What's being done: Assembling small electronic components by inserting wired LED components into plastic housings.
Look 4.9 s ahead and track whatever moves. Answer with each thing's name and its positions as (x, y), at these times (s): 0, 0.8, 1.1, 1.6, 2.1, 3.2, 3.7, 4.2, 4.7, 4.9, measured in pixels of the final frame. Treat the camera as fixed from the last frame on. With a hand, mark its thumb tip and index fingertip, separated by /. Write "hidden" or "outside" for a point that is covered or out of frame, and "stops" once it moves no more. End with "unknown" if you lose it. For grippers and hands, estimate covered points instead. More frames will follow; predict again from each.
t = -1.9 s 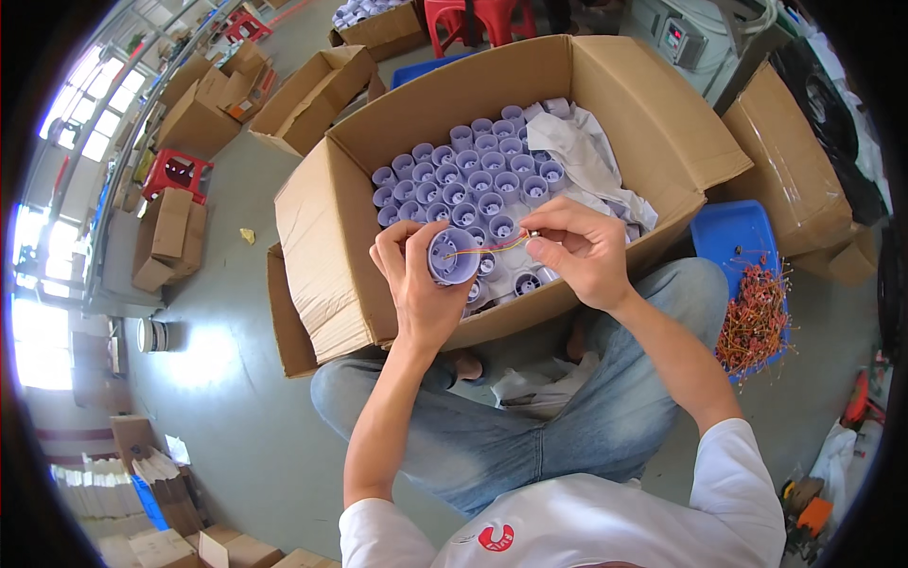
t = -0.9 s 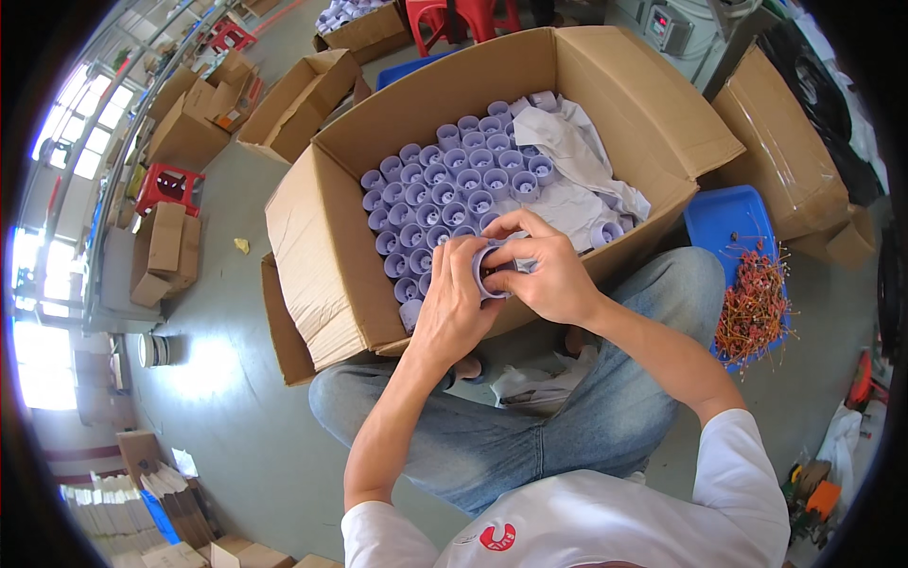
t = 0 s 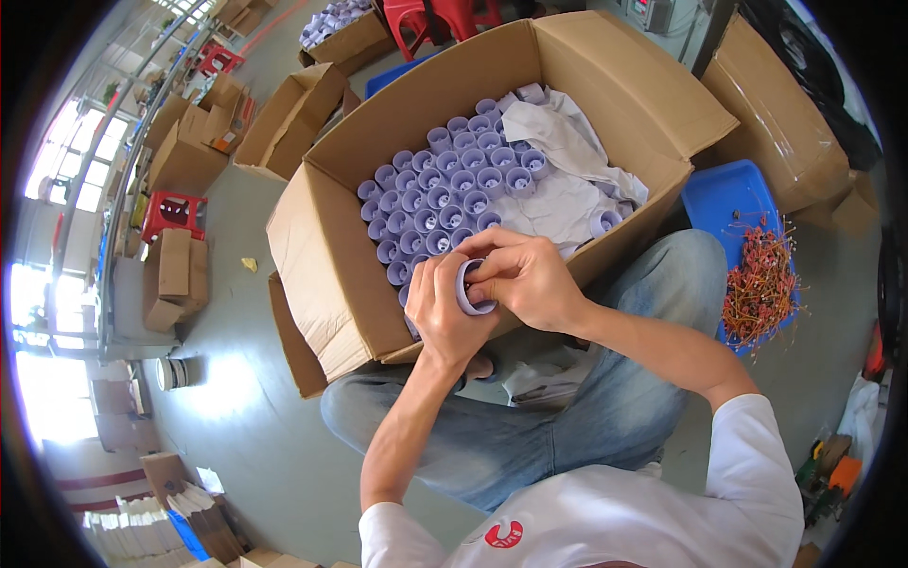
wired LED component: (474, 285) (463, 288) (461, 285) (454, 285) hidden hidden hidden hidden hidden hidden
lavender plastic housing: (488, 223) (488, 223) (488, 223) (488, 223) (488, 223) (488, 223) (467, 233) (439, 246) (402, 264) (464, 275)
wired LED component: hidden hidden hidden hidden hidden (759, 164) (498, 213) (504, 181) (481, 209) (491, 223)
left hand: (480, 278)/(468, 256) (486, 275)/(470, 256) (480, 267)/(459, 254) (483, 274)/(461, 251) (495, 285)/(485, 260) (283, 326)/(266, 323) (501, 223)/(501, 208) (484, 223)/(479, 208) (440, 260)/(396, 226) (496, 290)/(464, 229)
right hand: (480, 295)/(470, 285) (477, 293)/(466, 279) (471, 291)/(462, 279) (477, 279)/(466, 228) (478, 303)/(446, 261) (759, 174)/(763, 161) (496, 217)/(488, 201) (517, 193)/(509, 172) (508, 214)/(497, 189) (502, 230)/(488, 210)

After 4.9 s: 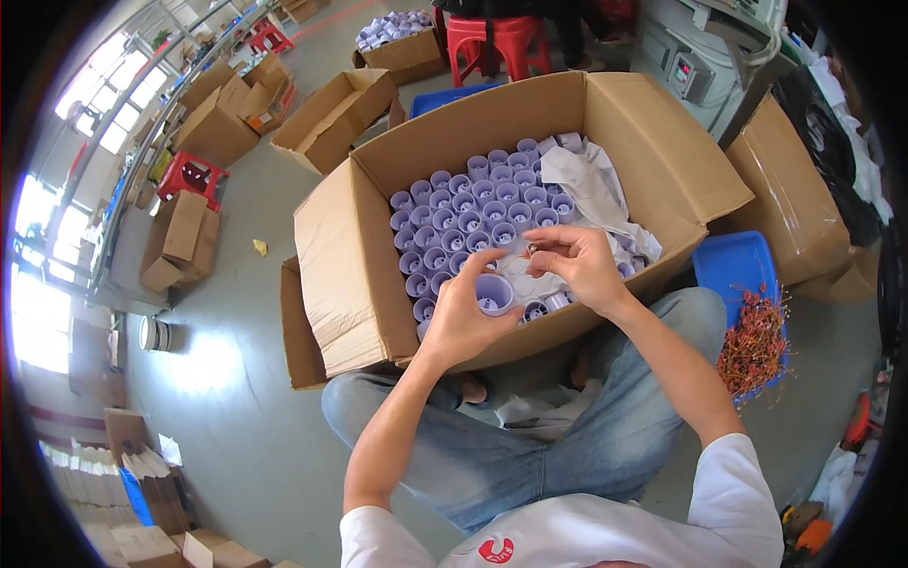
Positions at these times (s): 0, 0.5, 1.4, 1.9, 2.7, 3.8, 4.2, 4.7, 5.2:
lavender plastic housing: (491, 295) (454, 275) (481, 281) (503, 295) (510, 309) (513, 309) (496, 310) (332, 293) (310, 358)
wired LED component: (526, 251) (539, 222) (525, 269) (504, 293) (507, 300) hidden hidden hidden hidden
left hand: (521, 313)/(502, 251) (497, 284)/(456, 250) (504, 289)/(492, 248) (517, 308)/(511, 269) (529, 316)/(522, 281) (531, 311)/(530, 281) (510, 310)/(516, 287) (366, 289)/(332, 269) (318, 352)/(300, 351)
right hand: (535, 259)/(526, 239) (573, 216)/(570, 199) (535, 276)/(536, 255) (510, 307)/(508, 289) (516, 310)/(507, 296) (508, 309)/(491, 265) (491, 312)/(472, 272) (625, 258)/(616, 217) (745, 296)/(747, 289)

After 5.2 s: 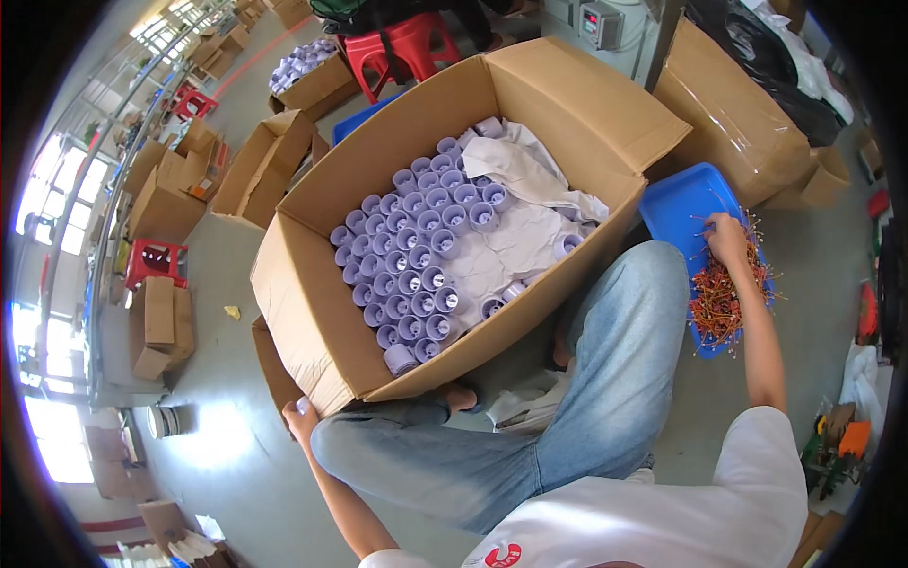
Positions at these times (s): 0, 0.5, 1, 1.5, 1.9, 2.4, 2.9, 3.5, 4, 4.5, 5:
lavender plastic housing: (445, 300) (445, 300) (413, 286) (373, 269) (392, 317) (415, 319) (412, 295) (423, 301) (443, 313) (445, 325) (447, 324)
wired LED component: (705, 229) (544, 171) (449, 240) (457, 222) (448, 263) (453, 257) (446, 263) (443, 280) (441, 308) (438, 323) (439, 322)
left hand: (309, 398)/(293, 402) (408, 289)/(407, 263) (458, 306)/(465, 295) (365, 269)/(372, 252) (400, 311)/(390, 262) (457, 328)/(410, 279) (435, 313)/(395, 269) (441, 312)/(409, 276) (464, 321)/(435, 285) (461, 325)/(445, 298) (455, 321)/(444, 299)
right hand: (713, 231)/(714, 224) (580, 148)/(571, 143) (460, 236)/(453, 229) (486, 214)/(471, 195) (466, 247)/(451, 239) (474, 252)/(461, 241) (478, 244)/(468, 228) (464, 274)/(454, 258) (455, 316)/(446, 300) (453, 334)/(441, 318) (453, 322)/(439, 318)

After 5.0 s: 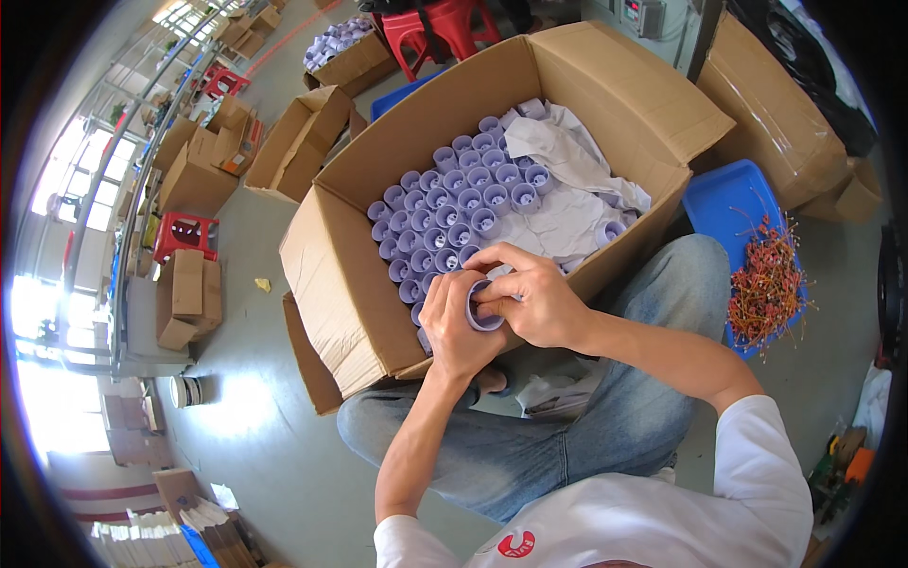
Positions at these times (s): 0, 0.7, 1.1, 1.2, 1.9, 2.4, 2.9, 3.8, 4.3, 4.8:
lavender plastic housing: (485, 305) (489, 312) (485, 305) (486, 308) (372, 314) (326, 380) hidden hidden hidden hidden
wired LED component: (478, 302) (483, 307) (478, 305) (464, 306) (366, 312) hidden hidden hidden hidden hidden
lavender plastic housing: (470, 254) (470, 254) (470, 254) (470, 254) (470, 254) (470, 254) (470, 254) (432, 252) (481, 278) (466, 277)
wired LED component: hidden hidden hidden hidden hidden (751, 230) (523, 166) (503, 202) (507, 245) (484, 252)
left hand: (493, 303)/(484, 280) (509, 314)/(497, 283) (503, 308)/(491, 278) (504, 309)/(494, 282) (389, 309)/(360, 295) (330, 375)/(314, 375) (430, 242)/(421, 232) (402, 243)/(426, 232) (515, 303)/(488, 253) (485, 286)/(467, 250)
right hand: (492, 304)/(478, 299) (495, 312)/(485, 303) (492, 297)/(473, 251) (483, 311)/(462, 259) (555, 248)/(543, 191) (755, 234)/(757, 226) (581, 145)/(567, 121) (526, 201)/(514, 183) (513, 252)/(500, 242) (524, 233)/(509, 219)

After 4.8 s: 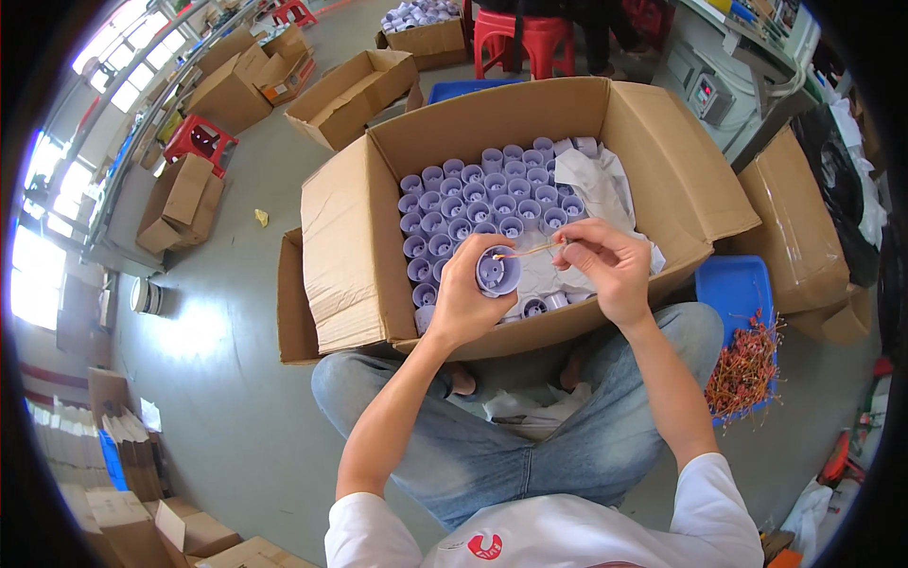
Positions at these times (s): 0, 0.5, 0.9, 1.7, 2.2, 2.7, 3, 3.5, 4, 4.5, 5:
lavender plastic housing: (498, 270) (497, 272) (514, 286) (524, 294) (522, 294) stops
wired LED component: (531, 251) (525, 263) (516, 286) (518, 291) (515, 293) (512, 296) (512, 296) (511, 295) (513, 291) hidden hidden
left hand: (513, 284)/(511, 245) (510, 290)/(512, 249) (524, 297)/(521, 264) (531, 305)/(532, 274) (521, 295)/(526, 272) (535, 312)/(532, 277) (527, 307)/(532, 279) (524, 301)/(528, 276) (527, 304)/(529, 276) (520, 308)/(529, 282) (519, 304)/(528, 277)
right hand: (572, 247)/(565, 230) (549, 267)/(543, 246) (531, 291)/(525, 276) (528, 300)/(520, 286) (523, 298)/(512, 286) (524, 301)/(516, 291) (522, 304)/(515, 290) (516, 307)/(509, 288) (518, 300)/(512, 285) (516, 308)/(509, 294) (520, 301)/(512, 288)

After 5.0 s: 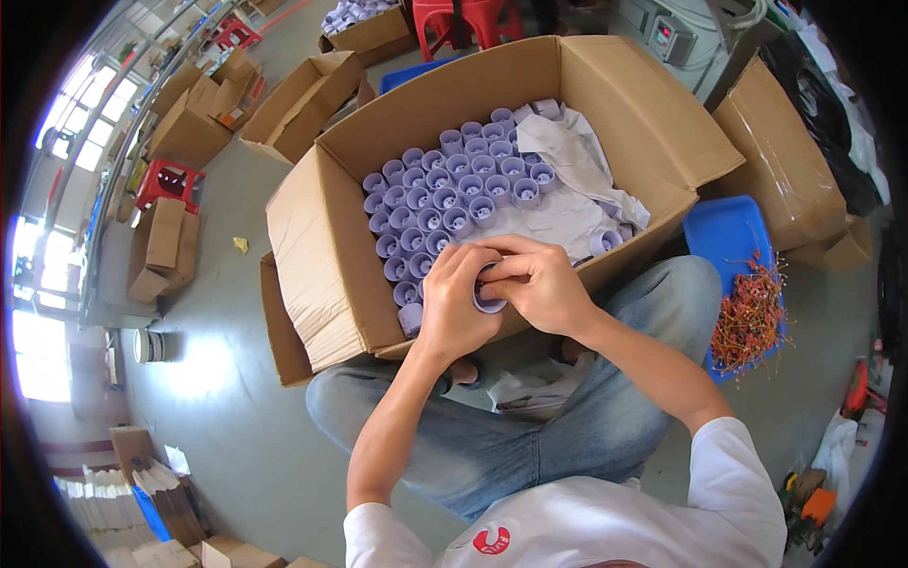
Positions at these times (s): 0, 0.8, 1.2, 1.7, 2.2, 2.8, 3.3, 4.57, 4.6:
lavender plastic housing: (490, 287) (490, 290) (469, 293) (237, 353) hidden hidden hidden hidden hidden
lavender plastic housing: hidden hidden hidden (467, 292) (467, 292) hidden hidden (455, 258) (452, 256)
wired LED component: hidden hidden hidden hidden (745, 210) (519, 184) (517, 188) (500, 200) (498, 196)
left hand: (494, 290)/(497, 262) (502, 291)/(505, 264) (481, 296)/(485, 269) (250, 339)/(234, 340) (268, 281)/(251, 275) (447, 305)/(466, 284) (453, 300)/(477, 287) (490, 271)/(455, 223) (486, 268)/(453, 222)
right hand: (493, 289)/(482, 276) (479, 291)/(461, 247) (460, 294)/(443, 251) (738, 236)/(737, 225) (763, 223)/(765, 221) (548, 173)/(542, 163) (547, 183)/(539, 173) (529, 205)/(521, 189) (536, 198)/(530, 181)

